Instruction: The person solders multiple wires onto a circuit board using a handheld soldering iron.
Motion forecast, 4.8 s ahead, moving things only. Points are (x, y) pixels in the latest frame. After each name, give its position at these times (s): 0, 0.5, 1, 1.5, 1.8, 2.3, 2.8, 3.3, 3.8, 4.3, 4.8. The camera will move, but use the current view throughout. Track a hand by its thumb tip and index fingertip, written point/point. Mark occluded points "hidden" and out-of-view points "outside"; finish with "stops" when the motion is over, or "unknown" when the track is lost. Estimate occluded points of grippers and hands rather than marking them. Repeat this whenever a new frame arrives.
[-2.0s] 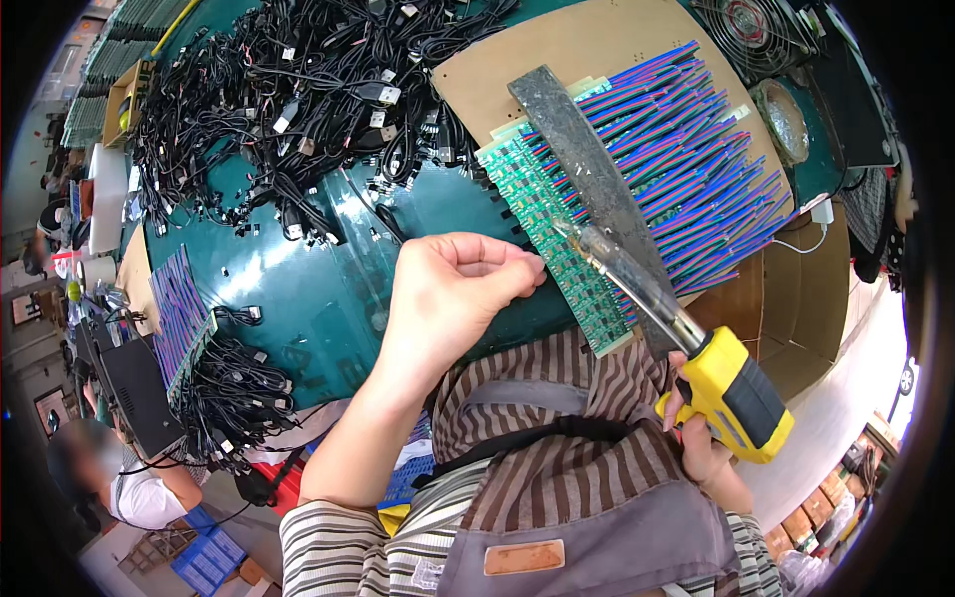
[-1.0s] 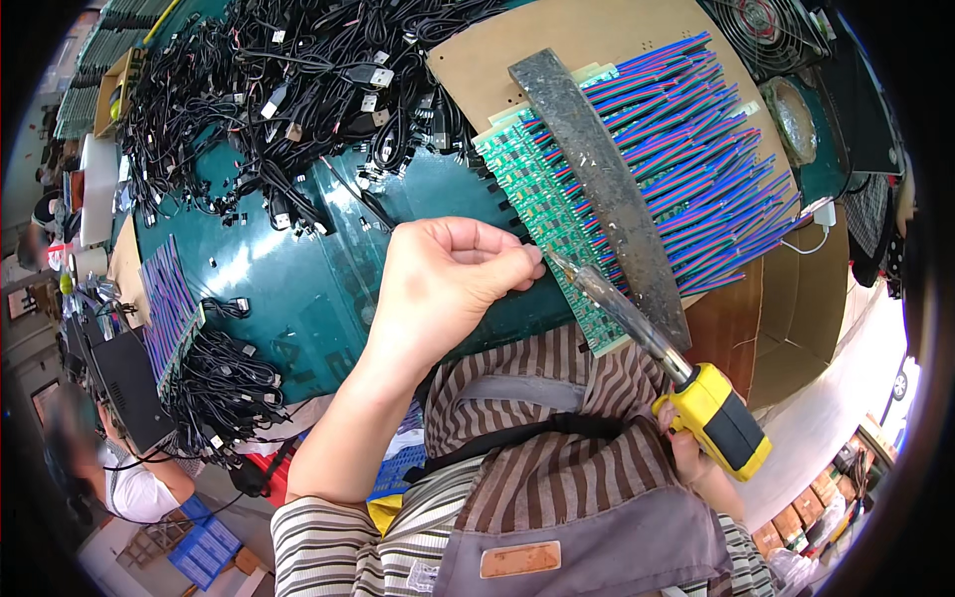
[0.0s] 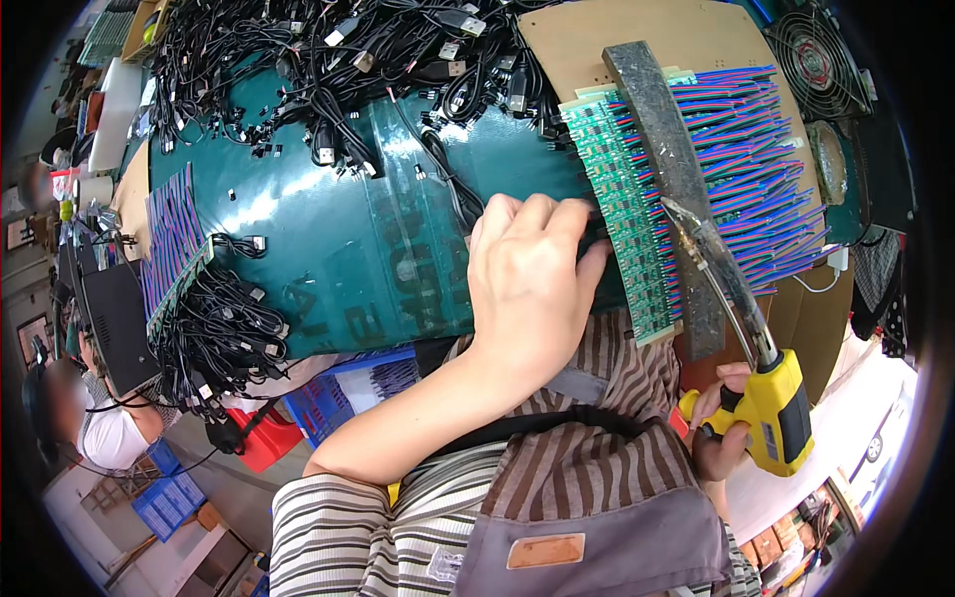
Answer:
yellow soldering gun: (770, 382) (767, 378) (756, 381) (751, 382) (752, 376) (748, 380) (716, 397) (705, 401) (701, 406) (727, 406) (730, 399)
small black component: hidden hidden (588, 258) (551, 230) (642, 258) (596, 258) (593, 251) (595, 254) (597, 254) (595, 252) hidden
left hand: (587, 249)/(580, 221) (590, 242)/(583, 220) (564, 249)/(553, 235) (549, 243)/(543, 217) (601, 268)/(621, 245) (588, 267)/(581, 242) (582, 252)/(563, 233) (579, 257)/(558, 233) (584, 259)/(560, 229) (584, 256)/(560, 233) (408, 171)/(385, 165)
right hand: (740, 437)/(723, 376) (739, 433)/(725, 373) (734, 435)/(709, 364) (731, 434)/(705, 356) (732, 429)/(701, 355) (727, 431)/(697, 362) (682, 434)/(675, 421) (669, 441)/(673, 410) (666, 443)/(672, 415) (688, 443)/(681, 415) (699, 437)/(692, 398)

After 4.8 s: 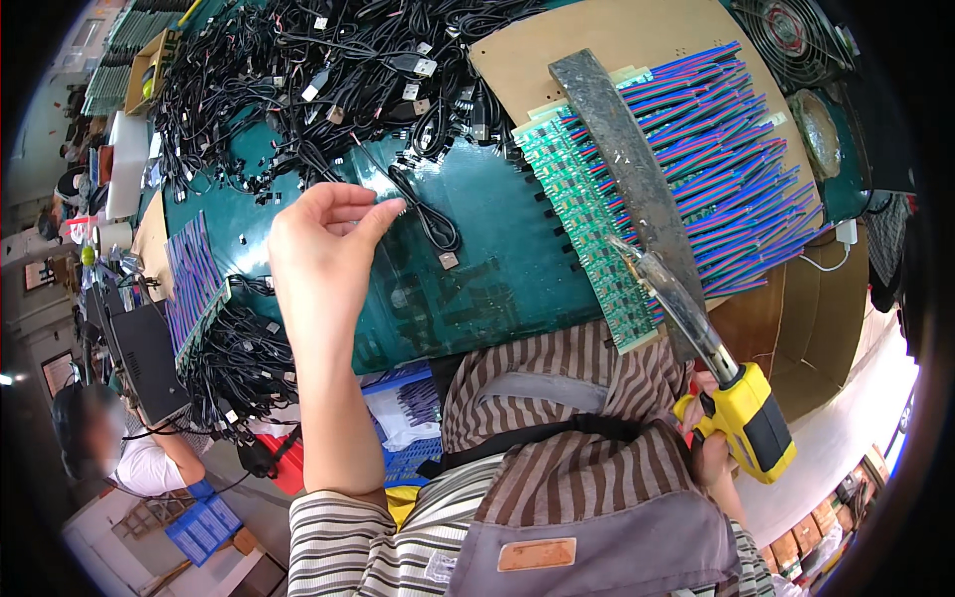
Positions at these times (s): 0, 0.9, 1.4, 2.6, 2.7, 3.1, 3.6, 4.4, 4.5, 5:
yellow soldering gun: (739, 396) (736, 390) (731, 399) (712, 409) (711, 409) (710, 414) (731, 406) (804, 384) (853, 379) (857, 294)
small black component: (400, 204) (603, 280) (578, 275) (579, 277) (579, 277) (580, 277) (580, 280) hidden hidden hidden
small black component: hidden hidden hidden hidden hidden hidden hidden hidden (454, 156) (515, 236)
left hand: (394, 205)/(374, 201) (577, 292)/(584, 271) (574, 280)/(567, 271) (572, 269)/(567, 271) (571, 268)/(566, 272) (570, 267)/(566, 271) (572, 273)/(569, 273) (437, 151)/(428, 142) (439, 159)/(430, 154) (501, 243)/(500, 225)
right hand: (706, 437)/(702, 397) (716, 425)/(704, 396) (699, 431)/(689, 416) (681, 441)/(687, 413) (681, 438)/(688, 410) (673, 447)/(682, 420) (694, 444)/(689, 414) (775, 433)/(775, 364) (820, 415)/(818, 348) (832, 328)/(833, 301)

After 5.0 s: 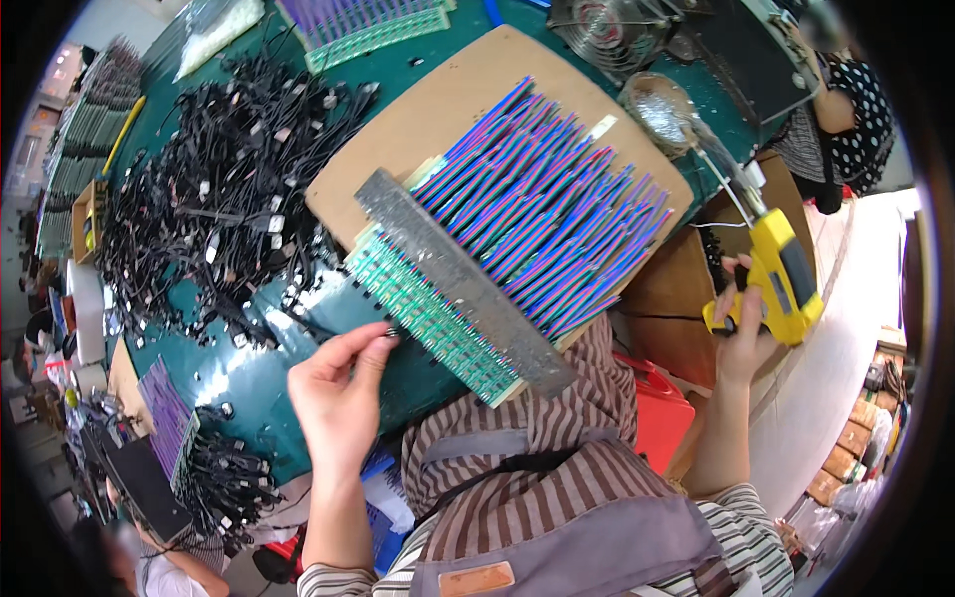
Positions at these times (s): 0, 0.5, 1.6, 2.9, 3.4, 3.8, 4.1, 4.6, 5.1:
yellow soldering gun: (768, 242) (683, 411) (652, 421) (669, 405) (663, 417) (649, 422) (667, 416) (658, 422) (651, 428)
small black component: (394, 331) (462, 370) (458, 359) (442, 352) (442, 352) (442, 352) (442, 352) hidden hidden
small black component: hidden hidden hidden (351, 258) (346, 274) (421, 360) (423, 359) (475, 365) (471, 363)
left hand: (383, 341)/(380, 325) (457, 373)/(460, 362) (454, 355)/(453, 357) (340, 267)/(328, 257) (339, 284)/(331, 280) (406, 373)/(404, 360) (414, 375)/(411, 361) (468, 375)/(464, 367) (461, 368)/(458, 366)
right hand: (750, 289)/(745, 261) (661, 467)/(641, 414) (627, 465)/(628, 435) (649, 445)/(635, 431) (638, 460)/(631, 430) (631, 462)/(632, 428) (635, 463)/(635, 431) (634, 466)/(635, 428) (625, 457)/(630, 431)

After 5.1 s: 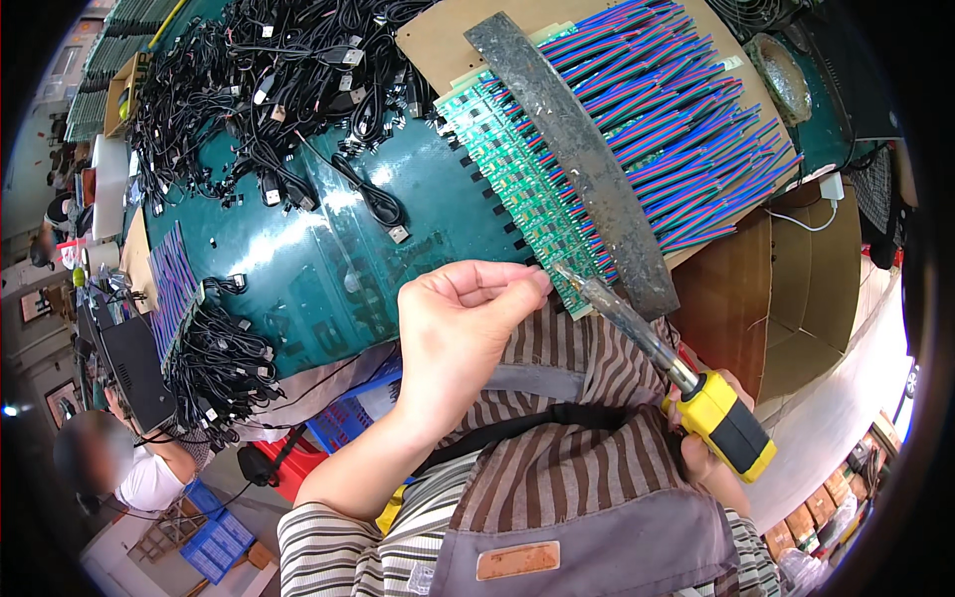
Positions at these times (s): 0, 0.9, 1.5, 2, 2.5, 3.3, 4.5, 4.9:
yellow soldering gun: (704, 403) (719, 404) (722, 388) (725, 387) (720, 383) (715, 386) (699, 407) (697, 414)
small black component: hidden hidden hidden (415, 144) (479, 248) (534, 300) (548, 285) (548, 284)
left hand: (538, 274)/(532, 272) (538, 274)/(531, 273) (412, 160)/(395, 148) (401, 149)/(392, 139) (463, 237)/(469, 240) (530, 300)/(533, 278) (540, 284)/(537, 285) (537, 280)/(539, 286)
right hand: (671, 427)/(681, 400) (681, 439)/(683, 402) (690, 429)/(686, 395) (689, 427)/(686, 390) (685, 433)/(684, 387) (683, 429)/(676, 399) (677, 455)/(682, 397) (678, 450)/(677, 409)

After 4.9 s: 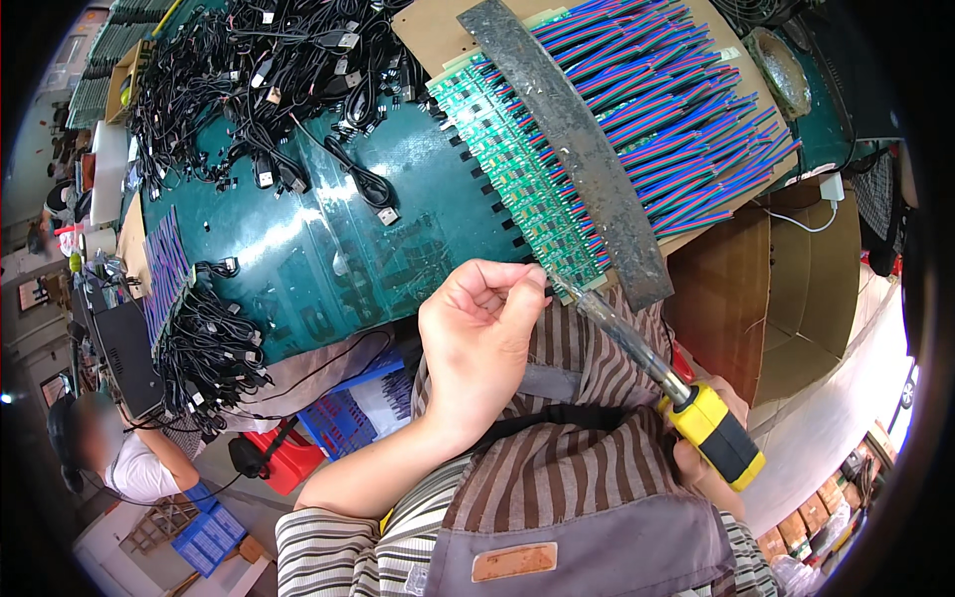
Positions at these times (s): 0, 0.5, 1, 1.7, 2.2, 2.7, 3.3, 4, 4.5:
yellow soldering gun: (697, 415) (776, 389) (845, 211) (798, 285) (775, 279) (723, 281) (691, 301) (731, 303) (712, 310)
black USB cable: (369, 184) (369, 184) (369, 184) (371, 205) (369, 187) hidden hidden hidden (402, 215)
small black component: (545, 273) (547, 277) (521, 278) hidden hidden hidden hidden hidden hidden
left hand: (533, 269)/(535, 275) (535, 268)/(534, 272) (513, 287)/(514, 275) (321, 144)/(315, 143) (377, 128)/(378, 107) (459, 126)/(465, 98) (461, 127)/(464, 98) (454, 118)/(456, 98) (458, 128)/(459, 114)
right hand: (677, 452)/(676, 409) (746, 429)/(742, 354) (822, 244)/(831, 221) (774, 378)/(748, 301) (745, 381)/(705, 302) (688, 393)/(673, 317) (651, 392)/(647, 346) (677, 410)/(675, 321) (665, 406)/(664, 340)

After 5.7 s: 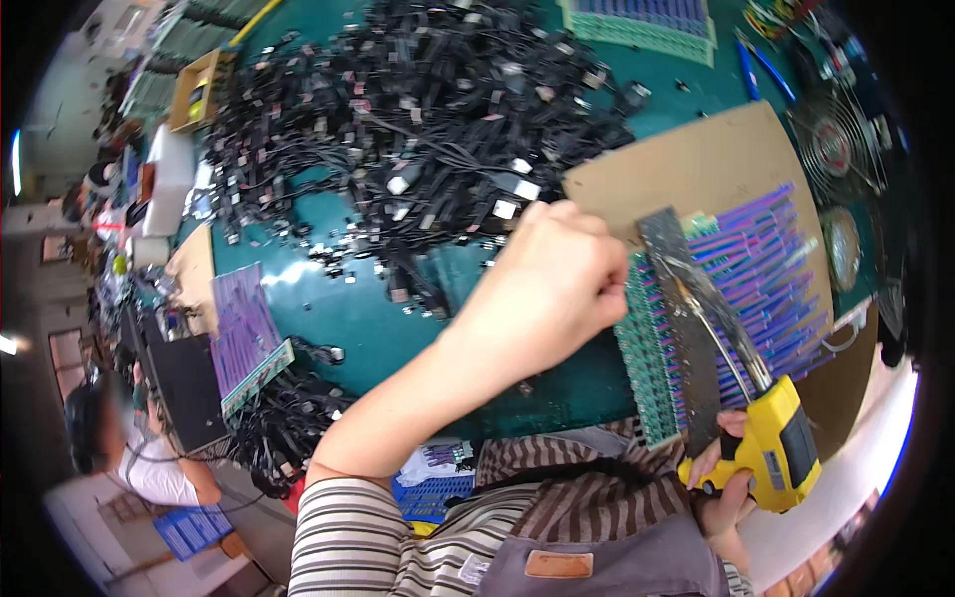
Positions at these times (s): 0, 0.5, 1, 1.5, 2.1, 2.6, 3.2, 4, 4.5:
yellow soldering gun: (768, 410) (776, 381) (775, 370) (768, 368) (756, 385) (758, 397) (748, 426) (722, 441) (747, 449)
black USB cable: (527, 385) (541, 357) (541, 357) (541, 357) (541, 357) (541, 357) hidden hidden hidden
black USB cable: hidden hidden hidden hidden hidden (444, 134) (520, 246) stops
bunch of black USB cables: (269, 134) (269, 134) (276, 135) (234, 133) (270, 133) stops
left hand: (607, 295)/(605, 284) (357, 190)/(352, 163) (271, 171)/(232, 163) (193, 153)/(181, 148) (415, 265)/(400, 148) (453, 137)/(438, 120) (589, 303)/(592, 289) (595, 296)/(589, 293) (597, 297)/(593, 292)
right hand: (743, 478)/(730, 423) (763, 445)/(748, 403) (764, 436)/(747, 398) (757, 436)/(738, 398) (737, 457)/(719, 406) (737, 468)/(720, 409) (717, 507)/(708, 430) (679, 498)/(691, 469) (702, 498)/(694, 482)

